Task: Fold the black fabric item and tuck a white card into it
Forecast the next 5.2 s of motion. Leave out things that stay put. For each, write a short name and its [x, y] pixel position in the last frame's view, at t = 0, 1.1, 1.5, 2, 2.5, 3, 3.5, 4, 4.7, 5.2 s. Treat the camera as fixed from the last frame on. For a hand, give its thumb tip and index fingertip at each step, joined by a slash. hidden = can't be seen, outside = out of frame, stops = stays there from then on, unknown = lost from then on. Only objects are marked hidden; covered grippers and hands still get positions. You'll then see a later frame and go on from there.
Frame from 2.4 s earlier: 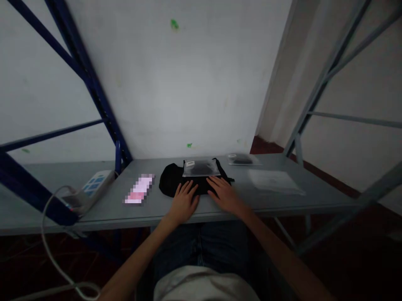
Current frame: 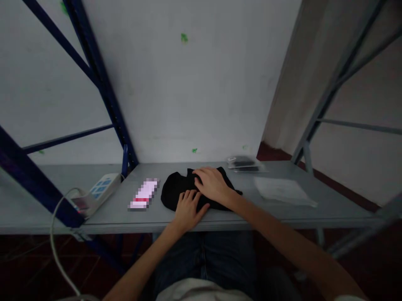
black fabric item: [197, 187] [204, 181] [204, 182] [203, 191] [202, 193] [201, 194] [202, 193] [202, 190] stops
left hand: [208, 206]/[204, 197] [190, 171]/[191, 169] [190, 172]/[191, 166] [183, 181]/[185, 175] [174, 180]/[176, 173] [168, 184]/[175, 185] [163, 204]/[168, 199] [167, 187]/[167, 190] [172, 184]/[164, 182] [173, 179]/[170, 175]
right hand: [197, 177]/[193, 173] [221, 173]/[218, 169] [223, 175]/[219, 173] [229, 189]/[224, 185] [232, 206]/[225, 190] [238, 214]/[228, 201] [239, 203]/[233, 204] [234, 179]/[234, 184] [200, 191]/[197, 180] [183, 200]/[189, 185]

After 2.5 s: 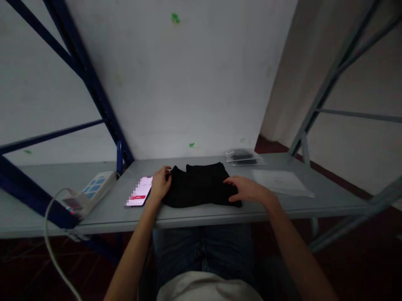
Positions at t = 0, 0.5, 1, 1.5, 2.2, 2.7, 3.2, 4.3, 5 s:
black fabric item: [200, 188] [198, 189] [199, 188] [200, 185] [195, 186] [197, 186] [211, 178] [208, 180] [210, 178]
left hand: [170, 176]/[172, 169] [165, 180]/[171, 181] [160, 200]/[165, 195] [163, 184]/[163, 186] [169, 180]/[161, 178] [169, 175]/[166, 171] [202, 165]/[198, 159] [193, 186]/[193, 177] [218, 186]/[227, 176]
right hand: [230, 200]/[223, 184] [236, 207]/[226, 195] [237, 197]/[231, 197] [232, 173]/[232, 178] [197, 186]/[194, 175] [181, 195]/[186, 181] [184, 198]/[190, 185] [207, 190]/[207, 180] [234, 173]/[234, 171]

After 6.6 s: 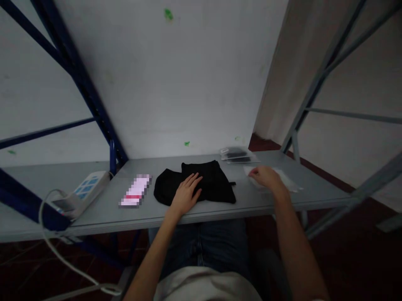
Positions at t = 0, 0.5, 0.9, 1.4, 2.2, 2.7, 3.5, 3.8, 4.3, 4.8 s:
frosted white plastic pouch: [271, 178] [211, 173] [203, 168] [196, 170] [189, 173] [203, 168] [204, 168] [204, 168] [205, 166] [207, 165]
left hand: [200, 190]/[203, 178] [195, 186]/[197, 177] [185, 177]/[188, 176] [189, 180]/[186, 171] [196, 183]/[197, 182] [190, 180]/[191, 180] [189, 180]/[188, 180] [187, 183]/[188, 184] [191, 184]/[196, 180] [196, 176]/[199, 171]
right hand: [251, 174]/[251, 176] [191, 189]/[187, 189] [224, 175]/[219, 168] [209, 174]/[207, 174] [200, 180]/[197, 178] [220, 165]/[215, 164] [223, 165]/[218, 165] [215, 172]/[211, 171] [207, 176]/[203, 174] [206, 175]/[202, 174]

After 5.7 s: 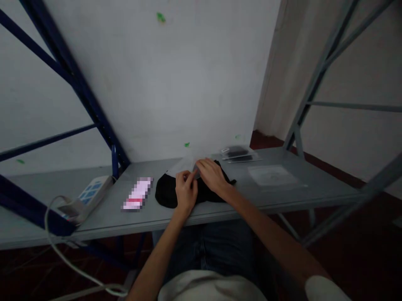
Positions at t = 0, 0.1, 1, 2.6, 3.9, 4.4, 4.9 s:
black fabric item: [203, 183] [203, 183] [203, 183] [201, 173] [198, 176] [201, 172] [200, 172]
frosted white plastic pouch: [188, 164] [187, 163] [187, 160] [188, 162] [181, 177] [187, 171] [190, 165]
left hand: [193, 179]/[197, 170] [191, 178]/[196, 170] [183, 176]/[183, 176] [190, 176]/[189, 177] [194, 180]/[193, 176] [196, 179]/[195, 172] [193, 177]/[189, 169]
right hand: [200, 170]/[195, 167] [199, 170]/[193, 167] [188, 175]/[185, 172] [203, 166]/[203, 162] [192, 178]/[192, 176] [194, 179]/[194, 166] [192, 174]/[197, 161]

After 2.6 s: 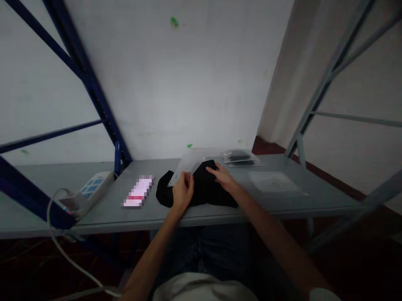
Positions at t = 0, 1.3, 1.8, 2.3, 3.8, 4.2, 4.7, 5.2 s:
black fabric item: [203, 175] [200, 178] [202, 174] [201, 174] [195, 179] [192, 178] stops
frosted white plastic pouch: [190, 163] [182, 178] [189, 171] [192, 166] [192, 173] stops
left hand: [192, 177]/[191, 178] [196, 181]/[195, 177] [197, 181]/[197, 173] [194, 178]/[190, 170] [191, 185]/[195, 175] [176, 180]/[173, 179] [176, 182]/[174, 177] [178, 179]/[170, 177]
right hand: [205, 167]/[205, 164] [193, 179]/[193, 177] [196, 180]/[196, 167] [194, 175]/[199, 163] [207, 183]/[200, 178] [192, 187]/[187, 184] [181, 190]/[180, 188] [190, 181]/[188, 181]

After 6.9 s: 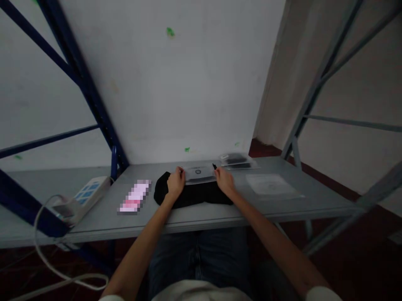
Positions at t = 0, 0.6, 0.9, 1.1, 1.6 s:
left hand: [183, 172]/[182, 171] [193, 194]/[192, 184] [195, 205]/[194, 192] stops
right hand: [216, 171]/[216, 172] [210, 194]/[205, 185] [208, 203]/[204, 189] [207, 206]/[203, 190] [208, 203]/[202, 193]

